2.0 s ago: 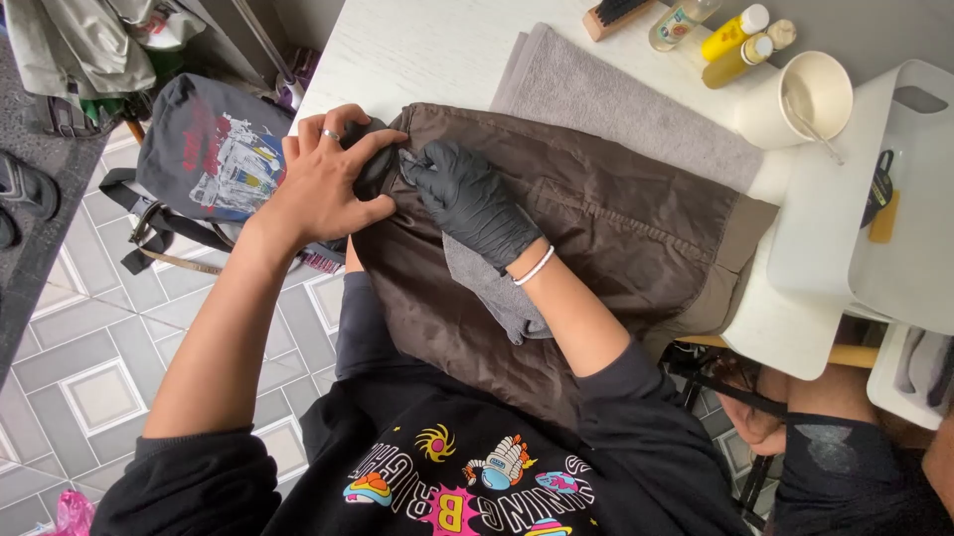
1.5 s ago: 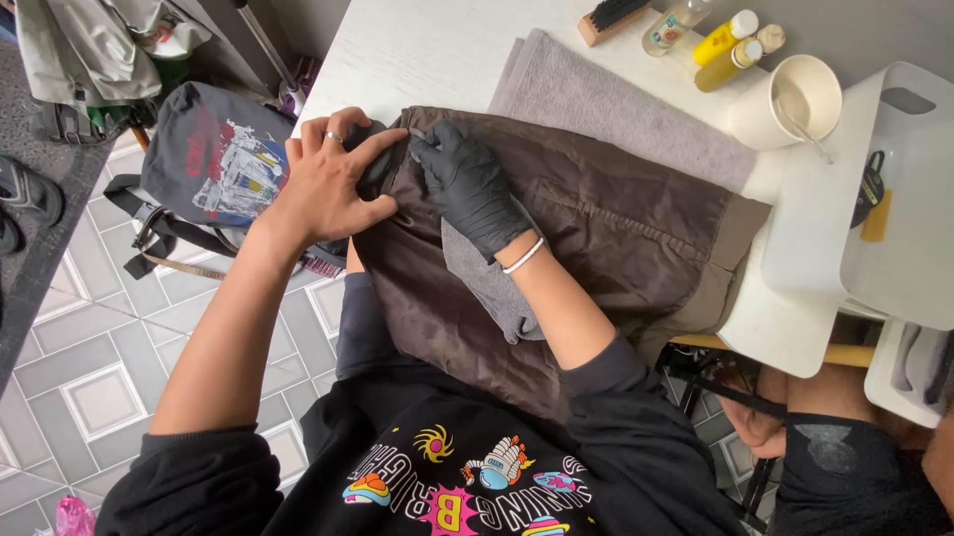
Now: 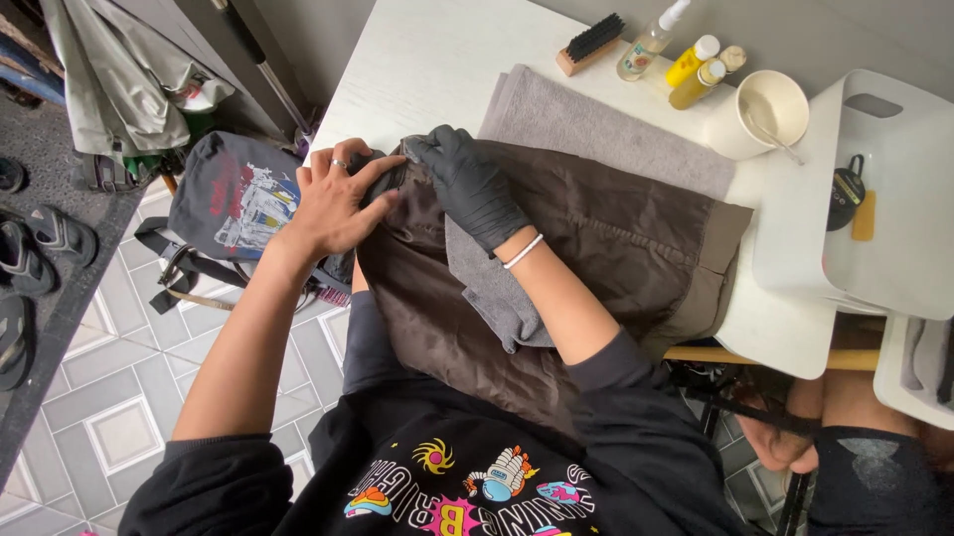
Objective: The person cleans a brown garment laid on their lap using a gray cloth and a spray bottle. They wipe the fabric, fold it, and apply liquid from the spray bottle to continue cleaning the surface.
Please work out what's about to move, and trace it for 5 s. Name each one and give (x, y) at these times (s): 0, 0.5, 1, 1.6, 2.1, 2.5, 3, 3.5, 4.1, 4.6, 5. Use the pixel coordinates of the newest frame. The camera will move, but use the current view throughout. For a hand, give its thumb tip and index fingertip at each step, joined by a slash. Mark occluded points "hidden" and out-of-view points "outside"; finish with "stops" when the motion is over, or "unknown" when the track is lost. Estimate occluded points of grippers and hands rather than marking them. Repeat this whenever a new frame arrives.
brown garment: (566, 268) (573, 267) (569, 270) (541, 275) (539, 276) (535, 263) (539, 268) (542, 273) (550, 269) (546, 257) (546, 242)
gray wiping cloth: (493, 292) (503, 293) (500, 298) (518, 305) (511, 309) (532, 302) (543, 293) (556, 296) (584, 321) (630, 321) (618, 299)
round black sponge pad: (373, 179) (371, 174) (375, 174) (370, 173) (373, 175) (369, 171) (486, 216) (396, 201) (387, 206) (345, 216) (403, 160)
left hand: (394, 200)/(398, 161) (395, 191)/(397, 158) (393, 193)/(398, 159) (394, 190)/(399, 157) (401, 193)/(398, 156) (388, 183)/(368, 120) (497, 248)/(515, 229) (392, 199)/(399, 183) (420, 179)/(384, 170) (377, 155)/(357, 155) (421, 121)/(399, 88)
right hand: (434, 171)/(413, 153) (474, 160)/(479, 142) (462, 195)/(437, 190) (532, 234)/(506, 203) (496, 253)/(475, 231) (586, 263)/(558, 226) (579, 222)/(570, 186) (644, 223)/(633, 231) (664, 270)/(672, 230) (737, 261)/(730, 248) (707, 207)/(722, 193)

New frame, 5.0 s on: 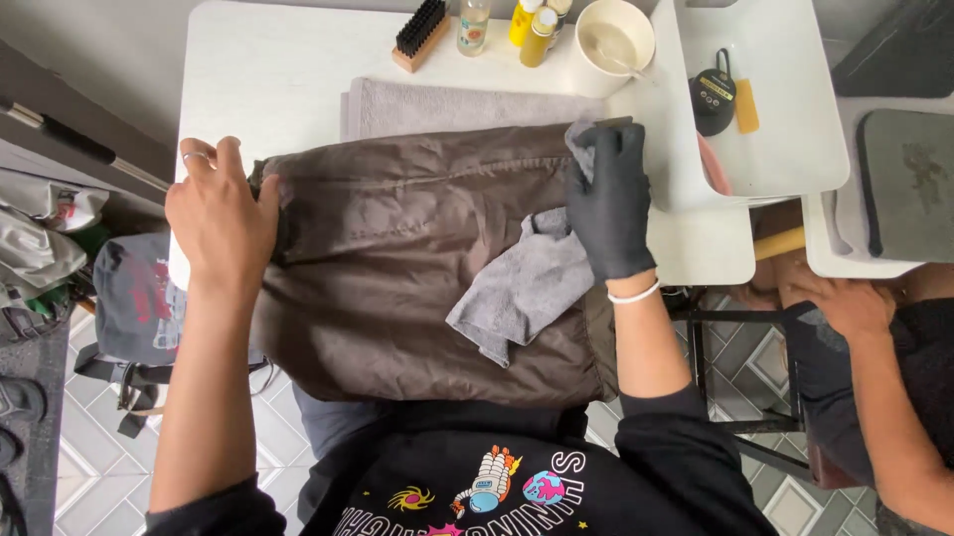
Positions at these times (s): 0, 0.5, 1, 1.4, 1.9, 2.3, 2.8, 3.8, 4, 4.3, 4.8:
brown garment: (440, 253) (443, 260) (443, 270) stops
gray wiping cloth: (529, 283) (517, 294) (509, 306) (534, 302) (516, 309) (526, 311) (519, 311) (520, 312) (531, 309) (542, 304) (530, 308)
left hand: (271, 178)/(229, 154) (423, 245)/(415, 182) (434, 261)/(437, 184) (431, 266)/(435, 185) (433, 271)/(453, 191) stops
right hand: (578, 165)/(584, 147) (493, 209)/(513, 219) (455, 231)/(458, 226) (520, 225)/(525, 217) (460, 242)/(462, 246) (497, 237)/(499, 235) (480, 215)/(471, 209) (492, 232)/(483, 219) (535, 212)/(529, 207) (585, 206)/(582, 207) (517, 207)/(516, 204)

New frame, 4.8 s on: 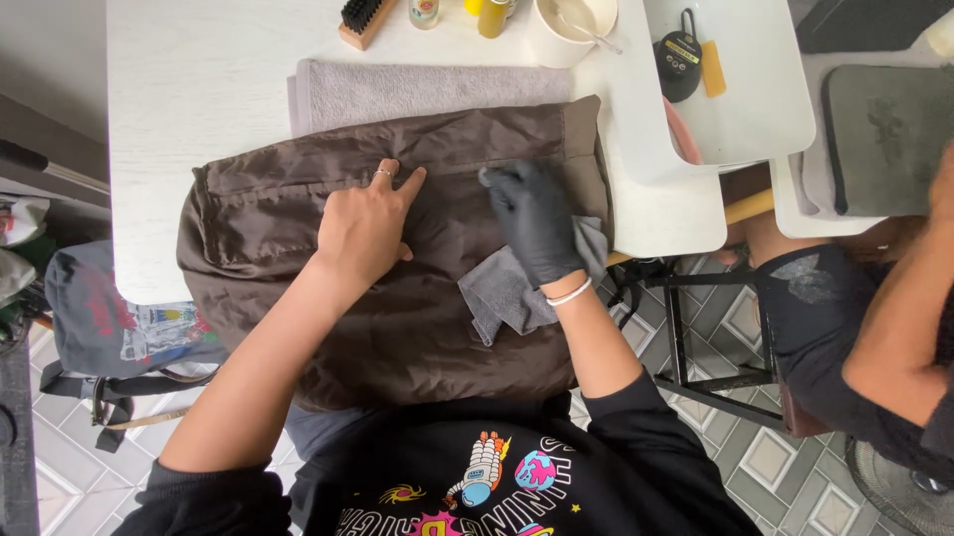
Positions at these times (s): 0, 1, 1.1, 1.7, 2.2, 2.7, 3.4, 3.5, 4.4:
gray wiping cloth: (507, 292) (516, 287) (510, 295) (526, 295) (524, 292) (519, 289) (527, 289) (522, 292) (513, 293)
right hand: (487, 188)/(485, 185) (526, 156)/(522, 151) (467, 200)/(451, 194) (521, 220)/(514, 216) (494, 202)/(492, 200) (523, 178)/(526, 192) (549, 168)/(547, 175) (535, 168)/(534, 174) (468, 192)/(469, 196)

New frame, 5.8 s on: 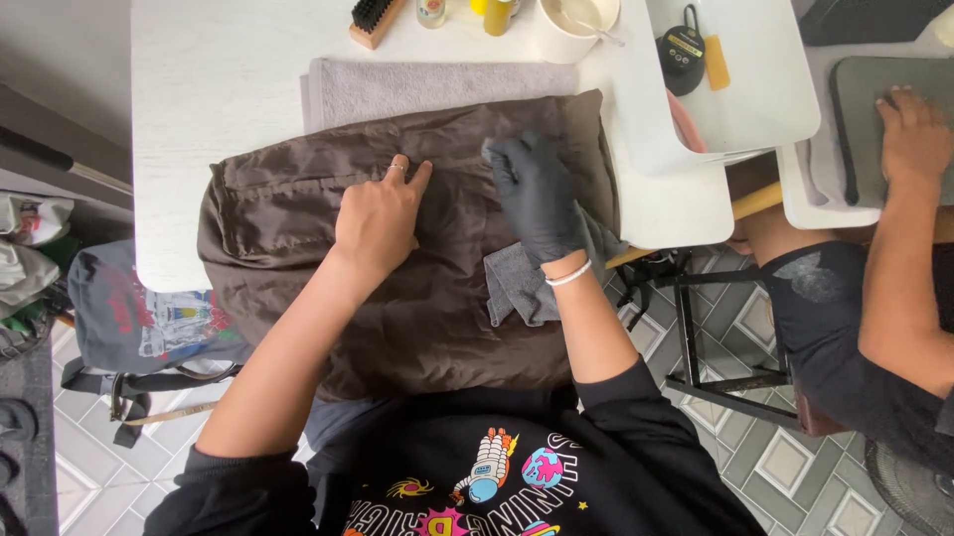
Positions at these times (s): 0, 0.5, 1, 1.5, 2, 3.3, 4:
brown garment: (425, 253) (421, 254) (422, 256) (411, 253) (415, 249) (414, 279) (406, 335)
gray wiping cloth: (522, 283) (531, 278) (529, 277) (538, 252) (533, 289) (577, 304) (607, 382)
round black sponge pad: hidden hidden hidden hidden hidden (206, 379) (166, 452)
left hand: (406, 250)/(424, 174) (402, 250)/(424, 174) (406, 241)/(424, 165) (345, 272)/(321, 214) (337, 274)/(307, 216) (204, 315)/(138, 295) (182, 395)/(139, 392)
right hand: (493, 158)/(491, 152) (548, 133)/(549, 139) (543, 125)/(541, 147) (417, 220)/(410, 216) (521, 193)/(522, 193) (631, 230)/(664, 190) (659, 321)/(675, 283)

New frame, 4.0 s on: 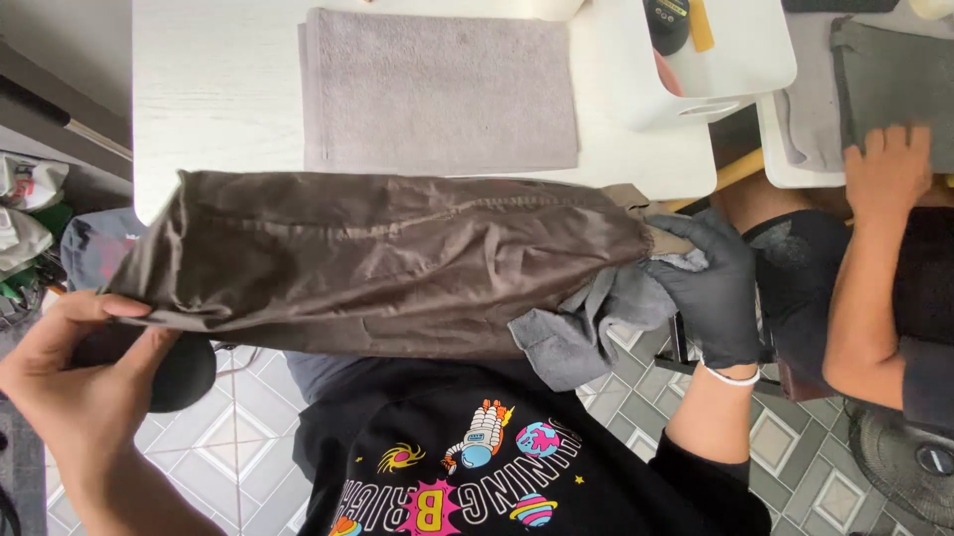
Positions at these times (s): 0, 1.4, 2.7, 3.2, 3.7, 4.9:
brown garment: (395, 261) (405, 227) (398, 159) (409, 164) (398, 157) (369, 159)
gray wiping cloth: (589, 317) (616, 297) (600, 216) (621, 169) (523, 187) (548, 123)
round black sponge pad: (161, 366) (164, 316) (195, 150) (213, 173) (273, 163) (255, 192)
left hand: (177, 314)/(135, 307) (148, 240)/(121, 230) (209, 93)/(204, 118) (218, 116)/(197, 123) (319, 163)/(265, 102) (268, 149)/(194, 104)
right hand: (639, 258)/(653, 217) (664, 192)/(686, 112) (567, 70)/(596, 43) (711, 51)/(698, 55) (468, 93)/(505, 56) (584, 181)/(561, 176)

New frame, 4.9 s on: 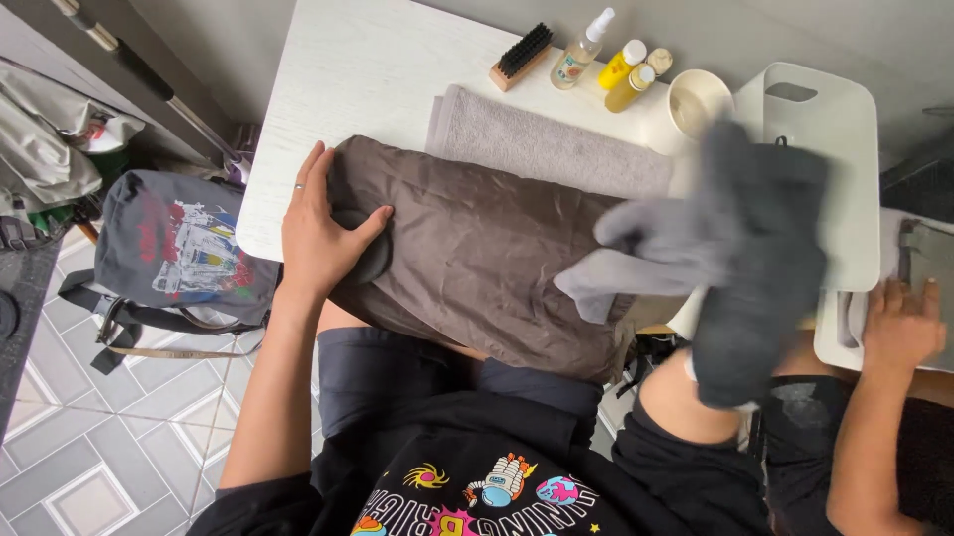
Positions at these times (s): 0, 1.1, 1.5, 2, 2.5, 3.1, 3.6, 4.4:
brown garment: (484, 253) (467, 267) (466, 263) (474, 264) (466, 265) (477, 268) (497, 266) (465, 276)
gray wiping cloth: (648, 256) (531, 223) (536, 223) (538, 220) (537, 224) (543, 229) (552, 223) (535, 222)
round black sponge pad: (362, 247) (362, 249) (360, 247) (363, 250) (363, 250) (360, 256) (394, 73) (390, 81)
left hand: (389, 212)/(335, 153) (378, 217)/(335, 179) (377, 218)/(335, 180) (379, 217)/(335, 178) (379, 215)/(336, 176) (368, 205)/(343, 189) (372, 12)/(361, 23) (375, 229)/(311, 192)
right hand: (669, 322)/(646, 308) (370, 142)/(374, 145) (368, 168)/(372, 163) (365, 180)/(370, 176) (387, 150)/(385, 149) (388, 141)/(394, 142) (410, 112)/(425, 152) (341, 169)/(333, 149)

